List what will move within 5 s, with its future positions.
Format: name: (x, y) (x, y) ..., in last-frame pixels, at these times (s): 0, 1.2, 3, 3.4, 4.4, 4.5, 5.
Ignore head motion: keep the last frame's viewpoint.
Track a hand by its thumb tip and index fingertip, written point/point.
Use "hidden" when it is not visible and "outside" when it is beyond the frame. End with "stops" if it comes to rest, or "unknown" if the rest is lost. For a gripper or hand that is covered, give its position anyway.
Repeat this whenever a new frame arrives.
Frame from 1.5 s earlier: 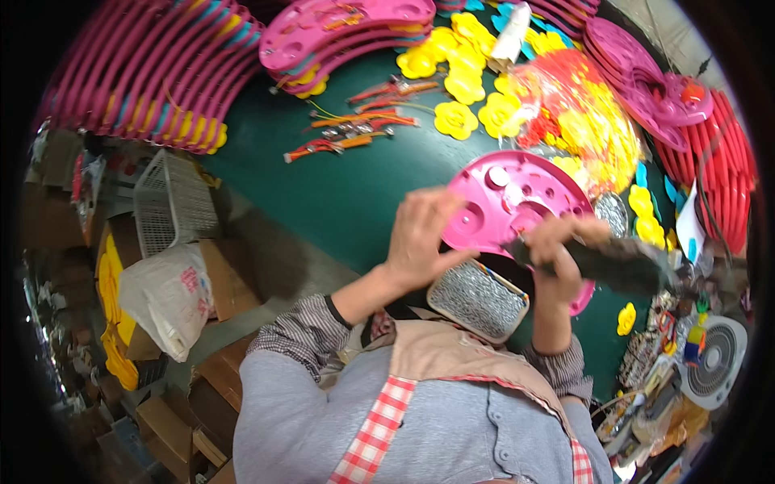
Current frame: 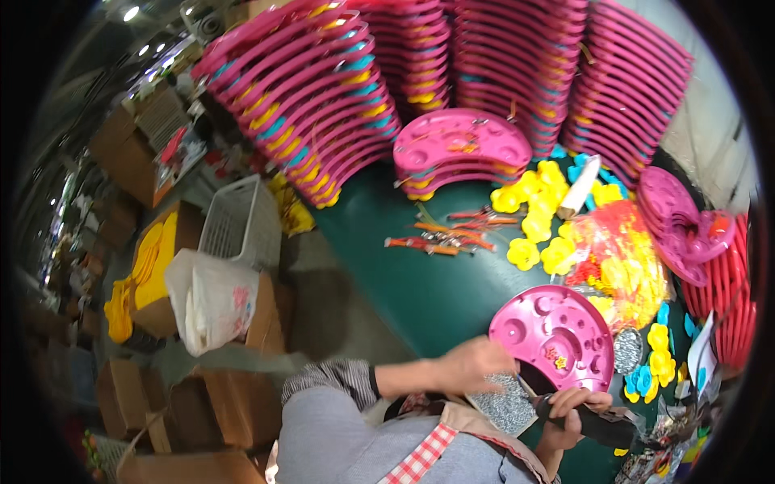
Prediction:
dark electric screwdriver: (591, 422) (599, 416) (607, 425) (601, 430) (625, 442) (626, 439) (623, 412)
orange circuit board with wires: (446, 250) (418, 154) (488, 115) (502, 122) (533, 250) (553, 309) (558, 363)
left hand: (501, 391)/(513, 372) (429, 149)/(430, 146) (463, 91)/(487, 78) (489, 139)/(511, 123) (522, 259)/(533, 245) (541, 310)/(552, 299) (549, 365)/(557, 360)
right hand: (568, 411)/(595, 394) (589, 409)/(600, 395) (584, 413)/(580, 413) (586, 422)/(605, 406) (609, 430)/(629, 420) (611, 427)/(634, 418) (606, 386)/(629, 383)

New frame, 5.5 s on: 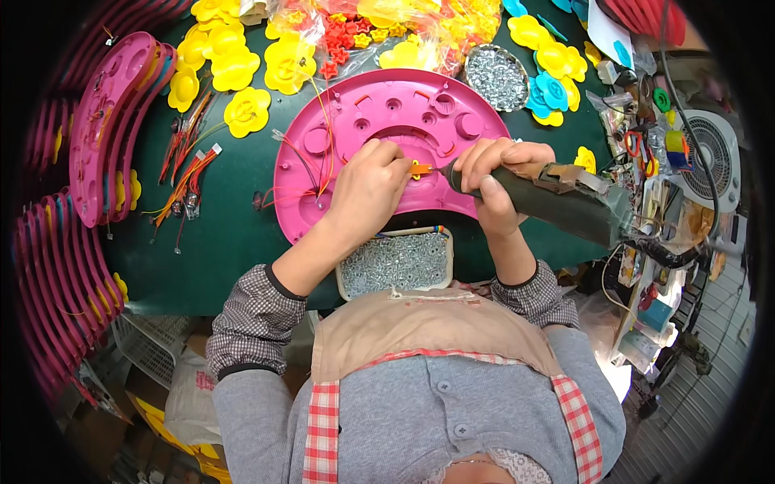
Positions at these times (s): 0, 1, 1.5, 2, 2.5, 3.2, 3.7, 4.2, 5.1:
dark electric screwdriver: (545, 200) (577, 284) (571, 243) (520, 174) (498, 250) (550, 267) (535, 192) (478, 161) (564, 245)
orange circuit board with wires: (412, 169) (402, 171) (400, 168) (393, 172) (401, 175) stops
left hand: (406, 176)/(408, 164) (421, 246)/(426, 237) (384, 186)/(382, 163) (378, 182)/(377, 169) (404, 253)/(396, 246) (414, 254)/(407, 251) (408, 250)/(394, 196) (410, 245)/(396, 192) (382, 266)/(373, 250)
right hand: (476, 177)/(511, 151) (547, 308)/(584, 258) (495, 222)/(543, 184) (440, 161)/(470, 126) (446, 257)/(463, 222) (503, 276)/(530, 235) (443, 181)/(482, 136) (397, 162)/(419, 125) (526, 249)/(548, 201)

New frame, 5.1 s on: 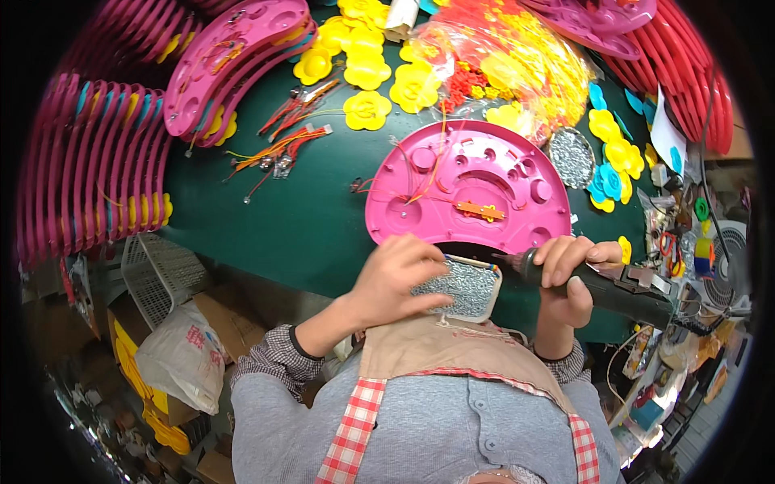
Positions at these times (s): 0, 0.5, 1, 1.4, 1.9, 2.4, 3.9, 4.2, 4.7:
pink crescent-shaped plastic toy panel: (472, 188) (472, 188) (472, 188) (472, 188) (472, 188) (475, 200) (480, 208) stops
dark electric screwdriver: (599, 286) (602, 281) (613, 268) (611, 253) (600, 269) (599, 278) (656, 246) (658, 259) (659, 270)
left hand: (440, 281)/(438, 264) (361, 187)/(370, 177) (458, 195)/(465, 181) (434, 179)/(440, 166) (429, 228)/(442, 212) (487, 153)/(501, 140) (552, 201)/(557, 189) (535, 213)/(531, 203) (536, 223)/(530, 210)
right hand: (571, 284)/(594, 250) (575, 267)/(595, 245) (590, 253)/(605, 239) (590, 236)/(608, 218) (567, 248)/(585, 235) (557, 253)/(578, 238) (648, 235)/(675, 212) (648, 263)/(671, 227) (646, 264)/(672, 235)

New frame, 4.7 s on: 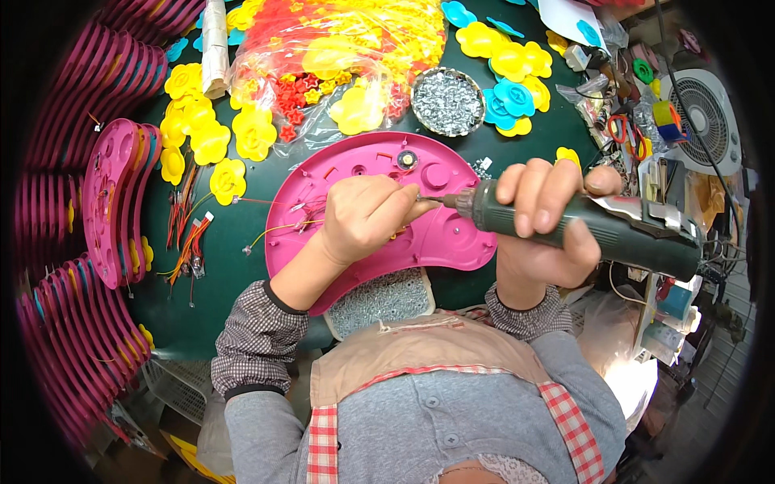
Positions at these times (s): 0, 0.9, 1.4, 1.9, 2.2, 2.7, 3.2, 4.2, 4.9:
dark electric screwdriver: (591, 226) (515, 138) (552, 198) (556, 212) (553, 212) (516, 194) (495, 147) (577, 141) (577, 141)
left hand: (427, 207)/(409, 200) (412, 201)/(402, 190) (419, 205)/(406, 198) (422, 203)/(414, 187) (416, 197)/(405, 187) (416, 196)/(394, 167) (416, 194)/(396, 165) (364, 226)/(367, 199) (329, 234)/(327, 216)
right hand: (568, 225)/(599, 164) (443, 137)/(464, 102) (540, 207)/(565, 146) (559, 209)/(578, 146) (559, 211)/(584, 147) (468, 166)/(503, 123) (443, 131)/(464, 96) (382, 234)/(386, 209) (391, 166)/(384, 159)

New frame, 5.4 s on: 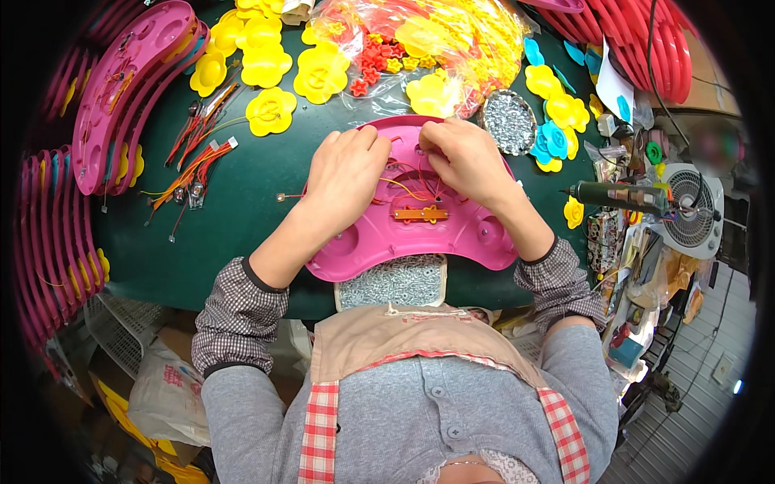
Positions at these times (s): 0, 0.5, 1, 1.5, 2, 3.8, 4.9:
pink crescent-shaped plastic toy panel: (413, 194) (413, 194) (413, 194) (413, 194) (413, 194) (104, 74) (101, 79)
orange circuit board with wires: (419, 214) (419, 214) (419, 214) (419, 214) (419, 214) (101, 85) (100, 88)
yellow plastic flower: (270, 111) (270, 111) (270, 111) (270, 111) (270, 111) (270, 111) (293, 188)
left hand: (375, 160)/(378, 154) (378, 166)/(385, 153) (379, 169)/(381, 161) (386, 169)/(387, 164) (382, 178)/(388, 168) (159, 101)/(132, 86) (314, 205)/(280, 162)
right hand: (432, 152)/(428, 145) (408, 178)/(408, 159) (494, 195)/(496, 190) (463, 182)/(463, 175) (458, 184)/(455, 171) (518, 195)/(516, 193) (542, 137)/(560, 122)

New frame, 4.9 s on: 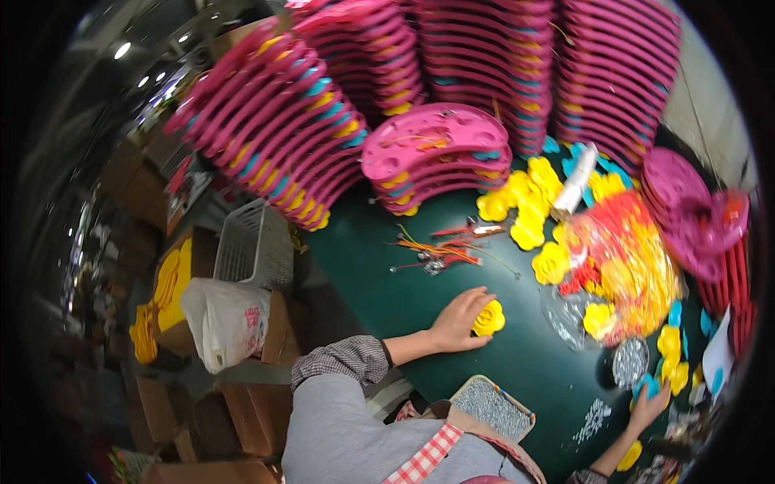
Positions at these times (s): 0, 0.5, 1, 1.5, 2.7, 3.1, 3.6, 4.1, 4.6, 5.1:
yellow plastic flower: (488, 318) (484, 345) (489, 349) (483, 347) (493, 347) hidden hidden hidden hidden hidden
blue plastic flower: (647, 387) (567, 405) (561, 404) (566, 404) (566, 404) hidden hidden hidden hidden hidden
pink crescent-shaped plastic toy panel: (695, 248) (695, 248) (695, 248) (694, 245) (598, 312) (557, 349) (549, 353) (546, 353) (544, 356) (554, 354)
left hand: (486, 339)/(492, 297) (481, 365)/(498, 334) (480, 362)/(496, 341) (470, 359)/(486, 334) (475, 285)/(491, 275) (468, 326)/(476, 300) (465, 326)/(474, 299) (481, 329)/(491, 300) (479, 338)/(487, 307) (527, 386)/(539, 372)
right hand: (649, 386)/(668, 378) (563, 408)/(577, 386) (552, 406)/(566, 390) (675, 265)/(684, 248) (633, 400)/(629, 364) (571, 410)/(597, 396) (563, 415)/(591, 399) (568, 420)/(595, 404) (571, 420)/(598, 403) (608, 302)/(613, 293)

